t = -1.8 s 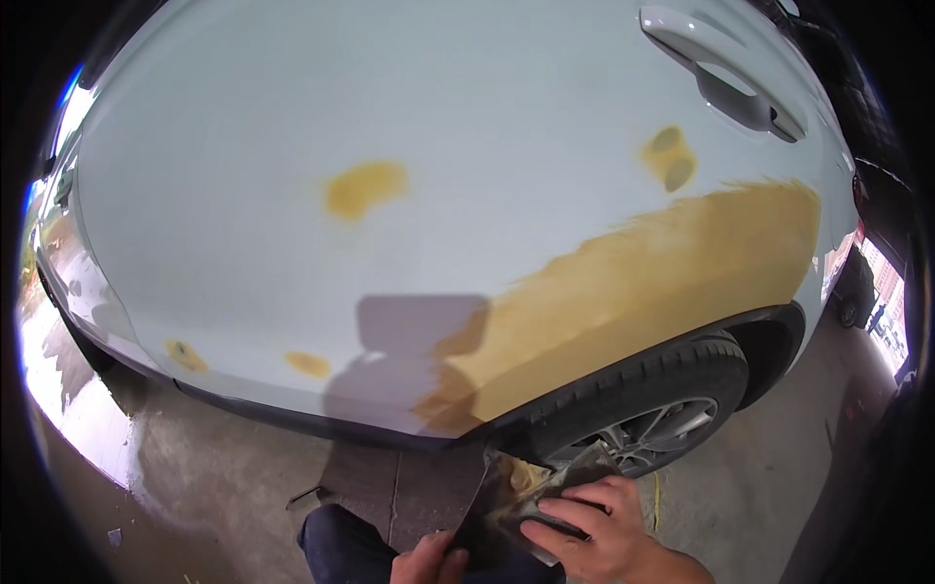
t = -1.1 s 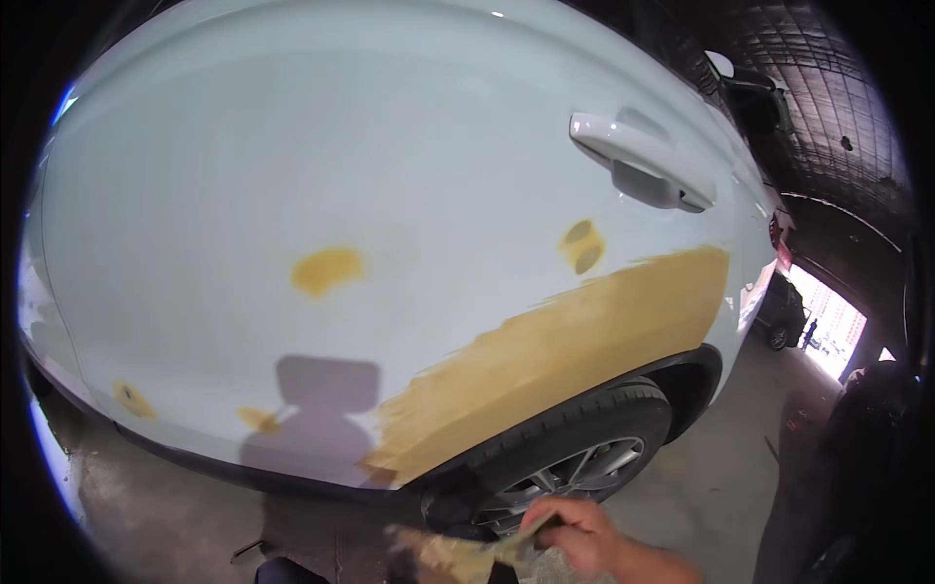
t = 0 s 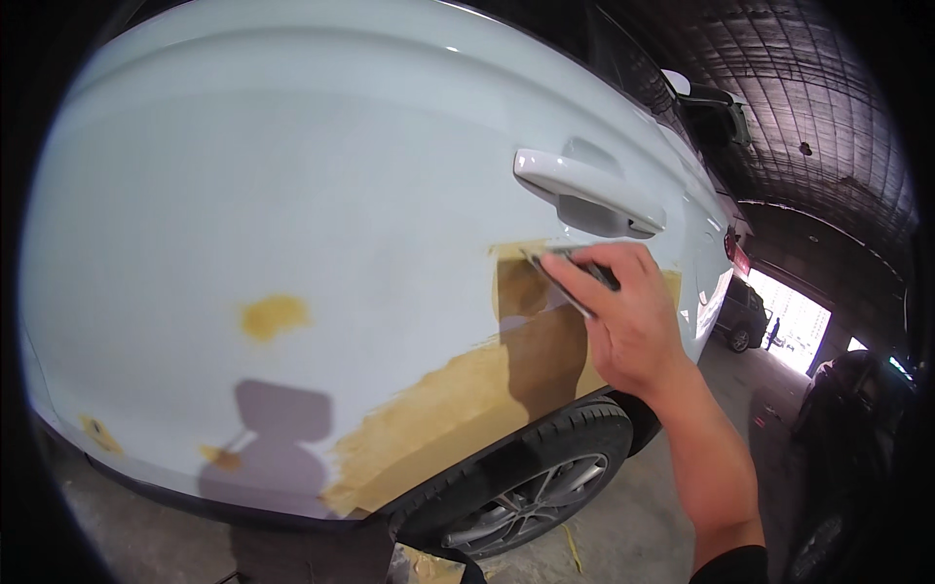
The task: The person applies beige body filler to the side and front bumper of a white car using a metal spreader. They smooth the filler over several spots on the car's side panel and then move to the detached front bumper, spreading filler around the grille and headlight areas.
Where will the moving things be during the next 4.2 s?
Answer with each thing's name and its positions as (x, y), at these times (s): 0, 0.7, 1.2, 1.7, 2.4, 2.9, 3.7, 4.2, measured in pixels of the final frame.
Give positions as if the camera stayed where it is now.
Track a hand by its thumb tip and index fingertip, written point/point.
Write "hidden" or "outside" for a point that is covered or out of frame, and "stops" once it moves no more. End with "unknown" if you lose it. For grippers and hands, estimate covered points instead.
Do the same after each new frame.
wide metal spreader with black grip: (570, 272) (535, 260) (536, 350) (521, 299) (468, 314) (316, 309) (289, 291) (350, 398)
metal putty knife loaded with beige filler: (428, 566) (425, 569) (435, 566) (428, 565) outside (379, 575) (380, 580) (383, 583)
right hand: (584, 304)/(545, 265) (559, 295)/(516, 251) (549, 380)/(503, 345) (541, 336)/(490, 292) (515, 365)/(448, 323) (335, 347)/(266, 312) (327, 323)/(256, 279) (360, 433)/(310, 403)

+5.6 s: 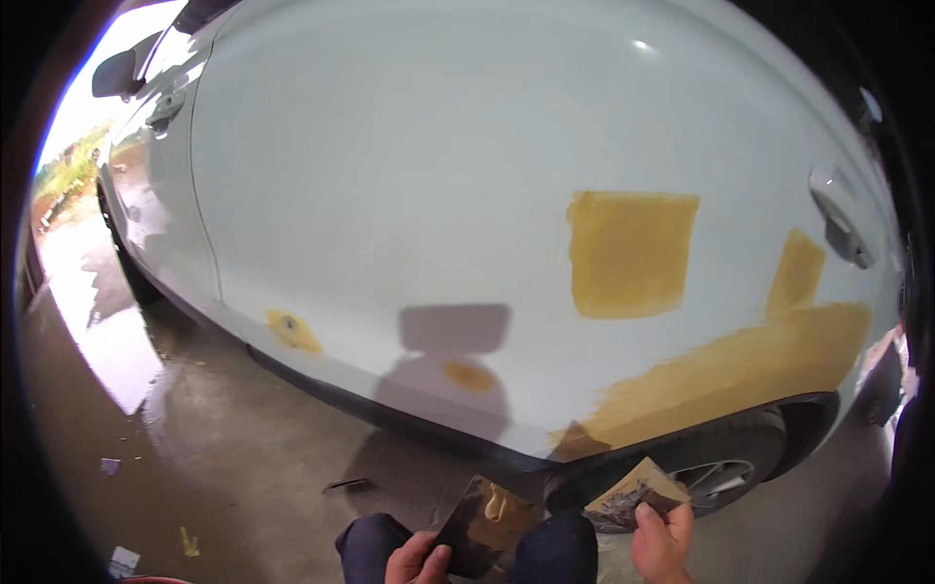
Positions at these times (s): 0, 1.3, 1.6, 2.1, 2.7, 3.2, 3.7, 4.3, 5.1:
wide metal spreader with black grip: (637, 496) (279, 444) (263, 429) (276, 330) (281, 340) (288, 340) (286, 350) (296, 324) (314, 331)
metal putty knife loaded with beige filler: (486, 526) (249, 446) (228, 410) (228, 411) (229, 421) (223, 422) (227, 431) (227, 438) (232, 445)
left hand: (452, 542)/(462, 540) (220, 460)/(222, 451) (193, 411)/(205, 411) (201, 405)/(206, 414) (208, 418)/(207, 422) (204, 419)/(200, 426) (207, 425)/(203, 433) (207, 429)/(204, 437) (213, 435)/(209, 444)
right hand: (637, 505)/(644, 478) (277, 482)/(259, 447) (272, 433)/(269, 418) (270, 355)/(258, 316) (272, 359)/(262, 327) (284, 362)/(271, 324) (279, 369)/(264, 335) (294, 346)/(275, 307) (310, 354)/(292, 316)

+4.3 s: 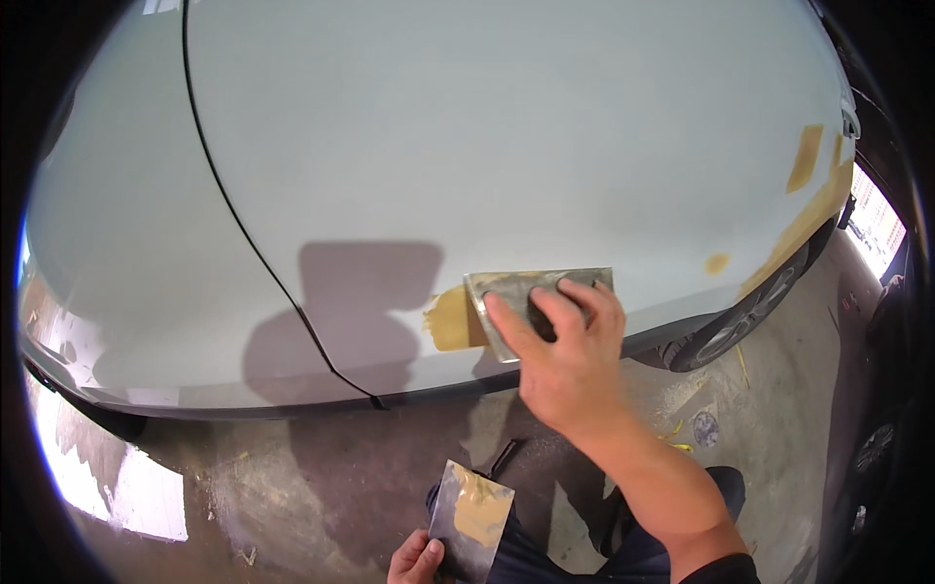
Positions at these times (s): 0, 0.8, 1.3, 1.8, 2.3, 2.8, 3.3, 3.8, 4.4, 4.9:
wide metal spreader with black grip: (541, 310) (575, 302) (557, 364) (550, 339) (597, 306) (561, 365) (611, 494) (569, 450) (549, 480) (561, 324)
metal putty knife loaded with beige filler: (470, 520) (477, 520) (480, 515) (492, 515) (504, 513) (521, 505) (534, 496) (518, 498) (499, 492) (462, 507)
left hand: (436, 537)/(443, 548) (444, 535)/(451, 548) (449, 530)/(455, 544) (461, 530)/(468, 541) (471, 529)/(478, 539) (479, 526)/(492, 528) (490, 507)/(508, 501) (484, 531)/(501, 526) (465, 529)/(478, 521) (435, 531)/(444, 534)
right hand: (535, 342)/(493, 307) (567, 335)/(532, 302) (559, 388)/(532, 360) (548, 369)/(510, 344) (597, 343)/(565, 307) (562, 392)/(532, 367) (610, 510)/(591, 478) (574, 464)/(564, 434) (558, 467)/(541, 443) (579, 364)/(537, 334)

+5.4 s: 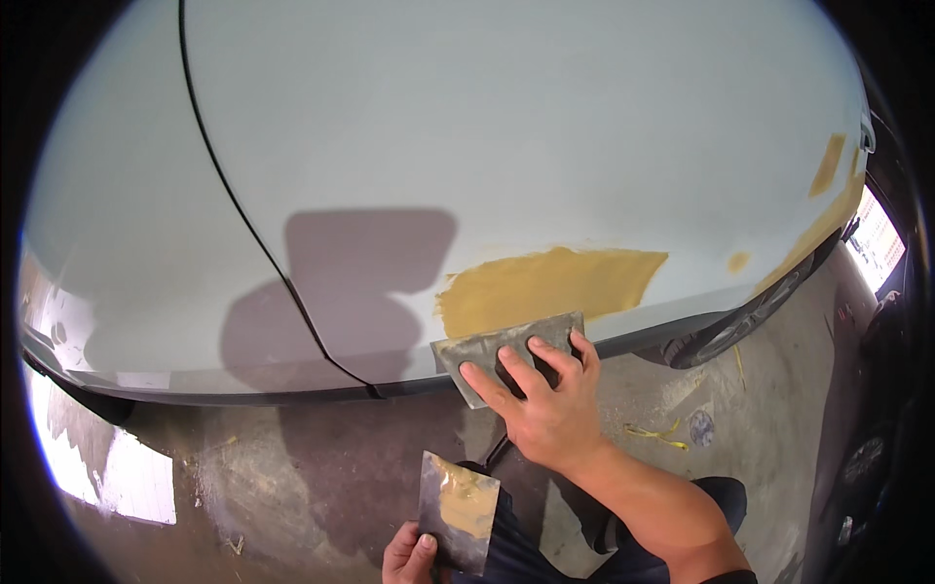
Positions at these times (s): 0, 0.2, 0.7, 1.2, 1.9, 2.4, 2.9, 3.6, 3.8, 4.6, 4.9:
wide metal spreader with black grip: (514, 356) (578, 361) (552, 338) (667, 283) (672, 349) (629, 436) (562, 498) (607, 463) (596, 460) (531, 370) (506, 351)
metal putty knife loaded with beige filler: (457, 511) (456, 510) (477, 506) (492, 507) (541, 490) (506, 460) (517, 469) (532, 476) (502, 495) (443, 512) (430, 518)
left hand: (429, 532)/(437, 541) (429, 530)/(437, 537) (450, 522)/(459, 531) (465, 523)/(471, 529) (500, 510)/(511, 502) (464, 500)/(476, 493) (474, 529)/(480, 518) (494, 532)/(500, 527) (470, 535)/(474, 531) (423, 544)/(434, 538) (406, 547)/(419, 541)
right hand: (516, 396)/(472, 371) (579, 385)/(553, 361) (547, 374)/(515, 346) (662, 316)/(650, 281) (659, 382)/(659, 344) (629, 463)/(618, 438) (561, 540)/(538, 530) (607, 504)/(584, 502) (604, 485)/(584, 487) (533, 396)/(495, 379) (504, 375)/(468, 354)

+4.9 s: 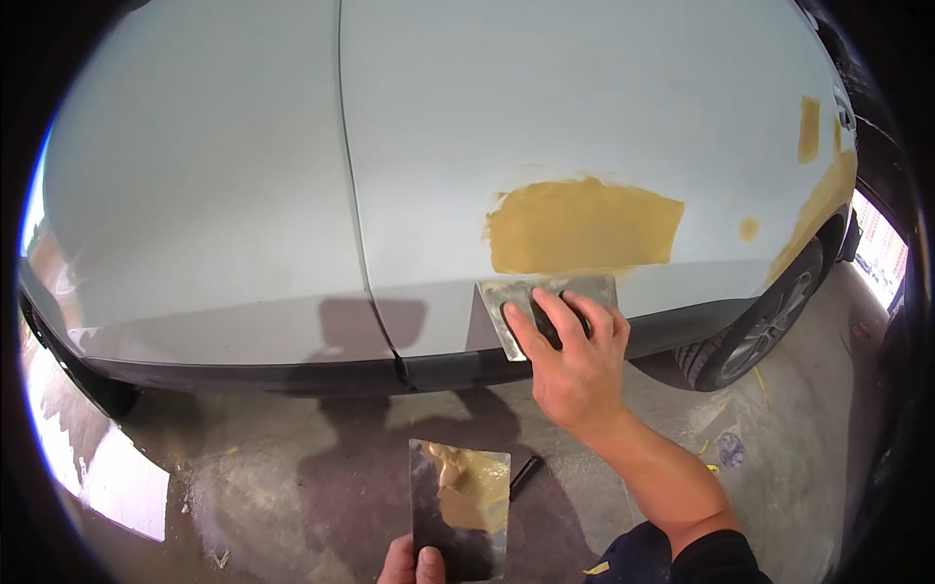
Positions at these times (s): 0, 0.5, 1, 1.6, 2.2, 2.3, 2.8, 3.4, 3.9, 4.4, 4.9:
wide metal spreader with black grip: (549, 312) (537, 341) (547, 320) (589, 310) (576, 343) (608, 330) (584, 326) (577, 480) (607, 360) (560, 307) (547, 345)
metal putty knife loaded with beige filler: (460, 508) (457, 500) (474, 494) (479, 499) (485, 504) (485, 508) (494, 501) (503, 495) (452, 498) (454, 493) (454, 487)
left hand: (428, 543)/(445, 537) (430, 541)/(442, 531) (442, 535)/(456, 525) (445, 542)/(459, 534) (449, 546)/(465, 540) (449, 549)/(465, 545) (458, 539)/(472, 534) (472, 548)/(480, 534) (427, 537)/(440, 538) (425, 528)/(439, 525) (424, 519)/(438, 516)
right hand: (547, 344)/(513, 310) (535, 371)/(501, 344) (543, 351)/(506, 321) (585, 339)/(555, 306) (579, 364)/(549, 340) (598, 352)/(574, 325) (583, 354)/(549, 330) (580, 516)/(549, 521) (606, 398)/(576, 377) (556, 338)/(518, 306) (546, 373)/(509, 349)

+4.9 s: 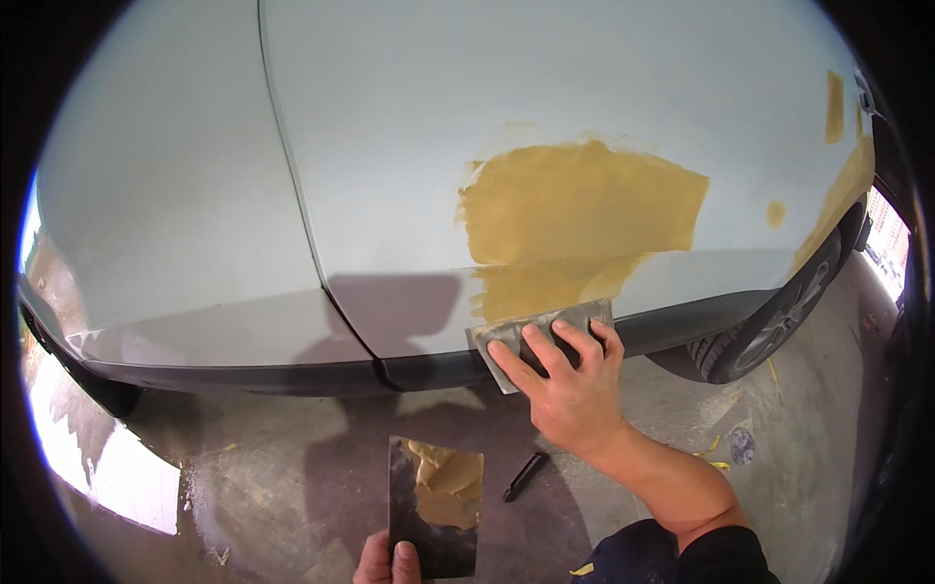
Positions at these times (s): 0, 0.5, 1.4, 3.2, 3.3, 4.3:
wide metal spreader with black grip: (544, 343) (585, 298) (640, 311) (675, 452) (672, 461) (667, 311)
metal putty knife loaded with beige filler: (435, 505) (438, 513) (444, 519) (544, 529) (547, 531) (495, 518)
left hand: (402, 540)/(417, 535) (403, 550)/(420, 541) (409, 560)/(428, 549) (507, 571)/(516, 560) (508, 572)/(516, 561) (469, 557)/(478, 560)
right hand: (542, 375)/(499, 349) (583, 334)/(540, 300) (632, 339)/(608, 307) (664, 462)/(646, 442) (660, 469)/(637, 450) (658, 338)/(643, 309)

